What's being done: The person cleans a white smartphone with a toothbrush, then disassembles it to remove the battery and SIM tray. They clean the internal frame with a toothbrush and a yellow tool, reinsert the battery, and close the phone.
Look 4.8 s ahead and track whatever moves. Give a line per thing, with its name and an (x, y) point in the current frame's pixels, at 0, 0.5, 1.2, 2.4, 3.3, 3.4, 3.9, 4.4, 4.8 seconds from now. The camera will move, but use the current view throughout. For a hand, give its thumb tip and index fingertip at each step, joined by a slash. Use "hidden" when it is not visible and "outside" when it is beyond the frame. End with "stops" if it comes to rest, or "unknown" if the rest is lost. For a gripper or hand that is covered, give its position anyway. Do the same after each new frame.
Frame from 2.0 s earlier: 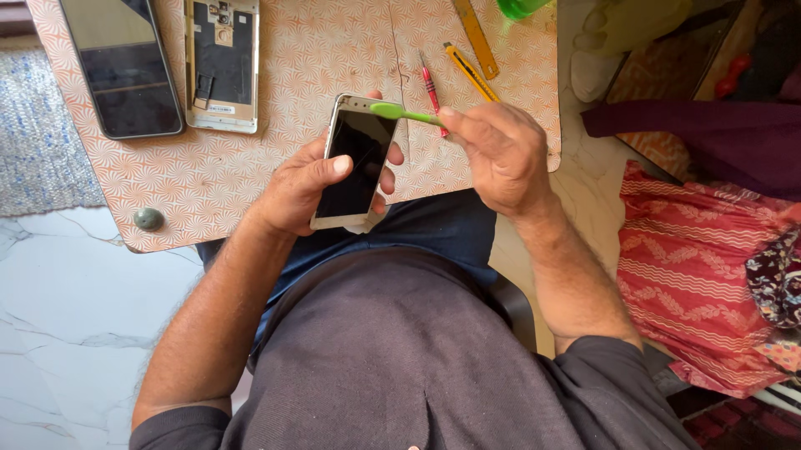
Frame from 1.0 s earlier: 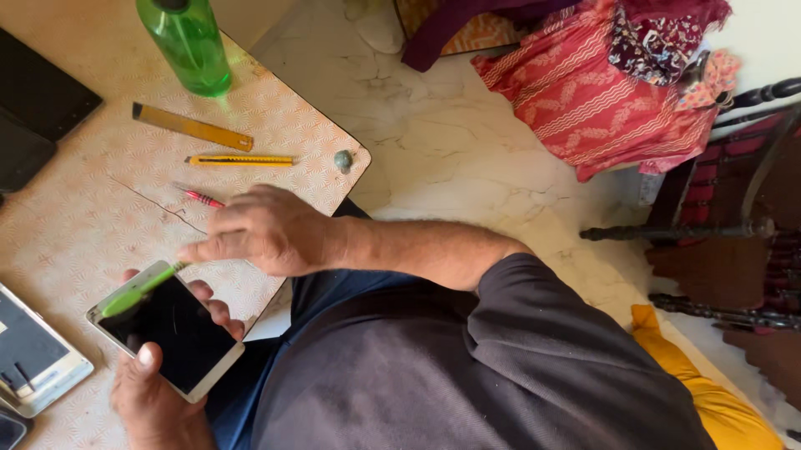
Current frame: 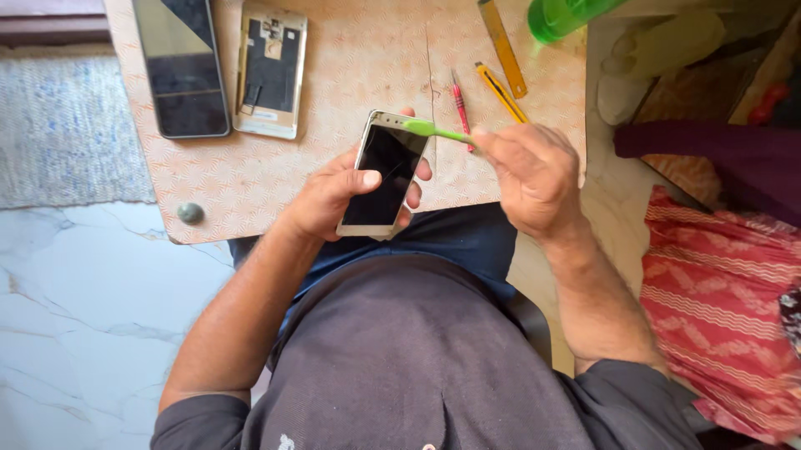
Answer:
white smartphone: (383, 175) (378, 175) (382, 178) (350, 173) (358, 141) (358, 139) (358, 137) (351, 137) (350, 135)
green toothbrush: (463, 138) (455, 137) (442, 141) (477, 111) stops
left hand: (375, 177)/(410, 114) (372, 177)/(403, 114) (375, 180)/(404, 118) (341, 137)/(371, 150) (343, 131)/(378, 108) (343, 125)/(378, 102) (340, 124)/(382, 116) (328, 125)/(374, 113) (290, 114)/(373, 114)
right hand: (485, 151)/(476, 134) (471, 150)/(462, 133) (469, 153)/(459, 137) (517, 336)/(524, 308) (569, 425)/(597, 399) (532, 431)/(550, 398) (380, 206)/(391, 175) (344, 218)/(355, 166) (342, 214)/(359, 150)

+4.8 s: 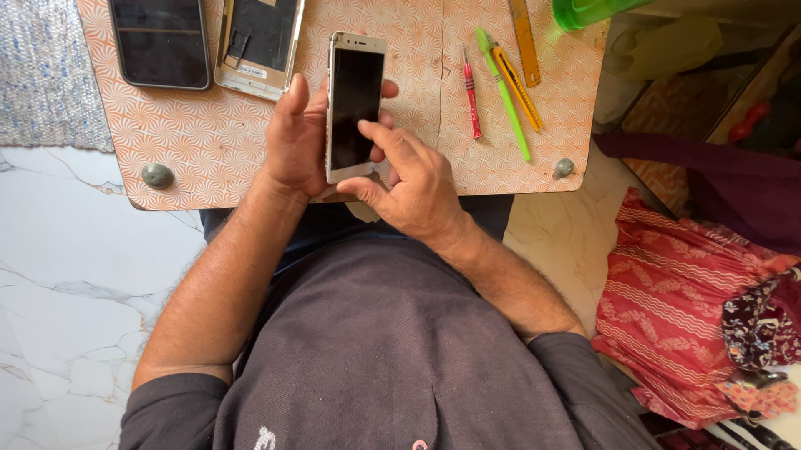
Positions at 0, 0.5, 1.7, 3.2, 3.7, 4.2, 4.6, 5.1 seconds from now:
white smartphone: (355, 109) (398, 90) (406, 91) (403, 89) (398, 87) (390, 61) stops
gold phone back cover: (260, 35) (260, 35) (266, 40) (259, 22) (264, 21) (259, 53) (207, 90) (158, 117)
left hand: (291, 77)/(382, 88) (369, 97)/(366, 27) (233, 61)/(230, 42) (277, 67)/outside (274, 54)/outside (232, 51)/(252, 11) (200, 105)/(220, 33) (144, 124)/(190, 82)
right hand: (338, 194)/(362, 126) (393, 141)/(397, 115) (417, 127)/(414, 101) (408, 119)/(408, 103) (400, 117)/(399, 94) (388, 79)/(411, 51) (339, 142)/(354, 114) (326, 89)/(340, 96)

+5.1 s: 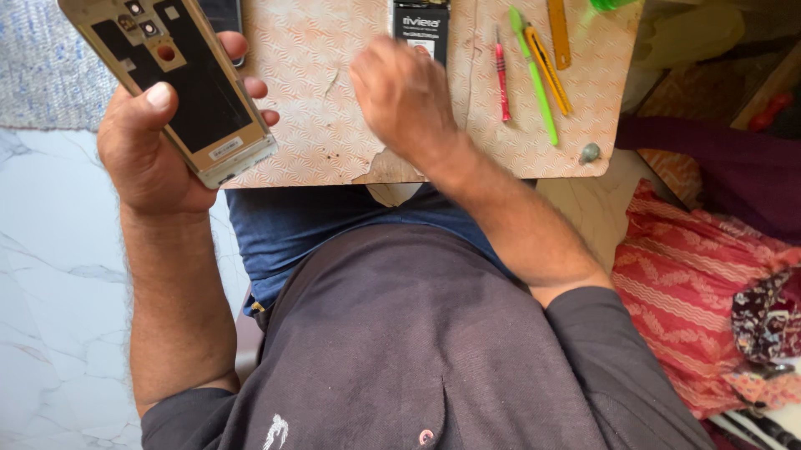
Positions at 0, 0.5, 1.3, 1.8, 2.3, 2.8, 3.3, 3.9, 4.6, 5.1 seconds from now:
gold phone back cover: (179, 81) (266, 95) (68, 117) (255, 79) (308, 103) (303, 103) (310, 107) (306, 103) (362, 130) (371, 137)
left hand: (160, 91)/(205, 49) (184, 73)/(287, 59) outside/(53, 36) (180, 60)/(277, 48) (250, 61)/(331, 68) (241, 63)/(329, 71) (248, 66)/(335, 75) (240, 55)/(329, 65) (312, 71)/(398, 86) (334, 100)/(413, 103)
right hand: (343, 62)/(357, 70) (419, 16)/(421, 1) (311, 123)/(309, 123) (411, 104)/(411, 93) (473, 63)/(462, 54) (477, 68)/(482, 49) (498, 230)/(506, 228) (403, 98)/(409, 50) (524, 100)/(539, 91) (539, 96)/(551, 92)

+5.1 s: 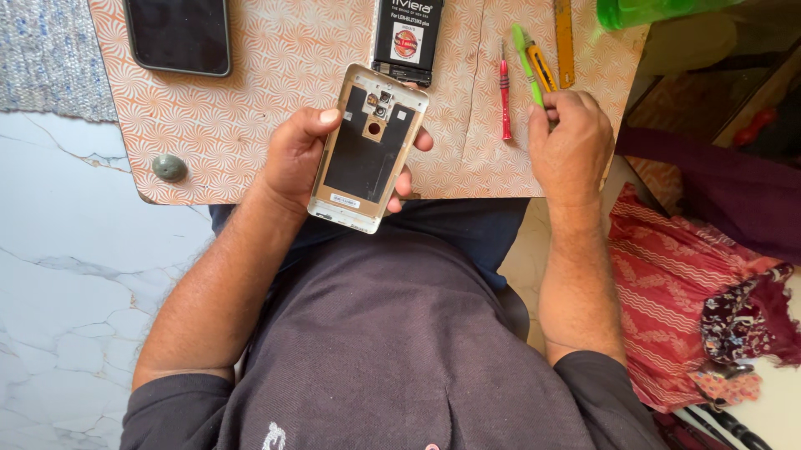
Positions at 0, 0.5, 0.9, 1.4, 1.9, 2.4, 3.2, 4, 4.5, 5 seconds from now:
left hand: (331, 111)/(411, 115) (324, 101)/(403, 103) (334, 107)/(408, 92) (336, 101)/(409, 91) (335, 102)/(411, 82) (335, 99)/(408, 123) (372, 162)/(421, 83) (375, 159)/(417, 89) (357, 152)/(416, 98) (367, 152)/(425, 95)
right hand: (535, 107)/(546, 104) (525, 100)/(539, 95) (515, 99)/(530, 85) (399, 142)/(413, 116) (397, 142)/(415, 119) (394, 148)/(413, 122) (406, 130)/(413, 119) (398, 122)/(409, 116) (398, 127)/(408, 119) (404, 124)/(412, 122)

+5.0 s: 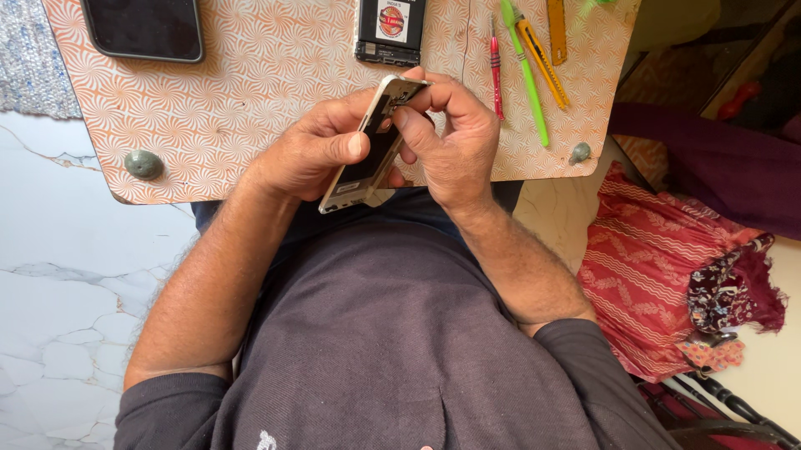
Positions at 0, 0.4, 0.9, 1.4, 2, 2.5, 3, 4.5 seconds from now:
gold phone back cover: (372, 143) (371, 135) (366, 136) (360, 134) (374, 136) (369, 143) (371, 140) (339, 121)
left hand: (362, 145)/(420, 82) (342, 99)/(413, 117) (332, 76)/(405, 50) (328, 83)/(392, 57) (333, 87)/(405, 123) (314, 110)/(397, 118) (314, 115)/(397, 101) (299, 73)/(367, 47)
right hand: (397, 113)/(406, 111) (405, 116)/(409, 109) (447, 96)/(439, 78) (434, 102)/(430, 76) (447, 99)/(445, 78) (434, 134)/(449, 99) (422, 138)/(445, 98) (574, 78)/(584, 67)

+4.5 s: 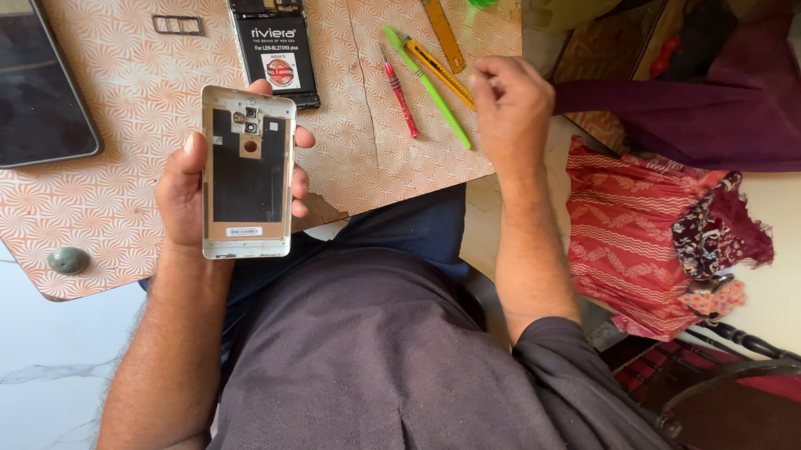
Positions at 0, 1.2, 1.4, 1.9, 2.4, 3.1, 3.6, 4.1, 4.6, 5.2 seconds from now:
gold phone back cover: (248, 171) (271, 182) (271, 185) (276, 190) stops
yellow utility knife: (442, 75) (418, 102) (391, 131) (382, 152) (377, 152) stops
left hand: (190, 138)/(260, 96) (230, 159)/(299, 95) (235, 162)/(307, 100) (243, 167)/(320, 106) stops
right hand: (473, 74)/(478, 63) (362, 119)/(346, 90) (345, 135)/(343, 116) (324, 148)/(325, 132) (319, 147)/(319, 132) (320, 147)/(322, 131) stops

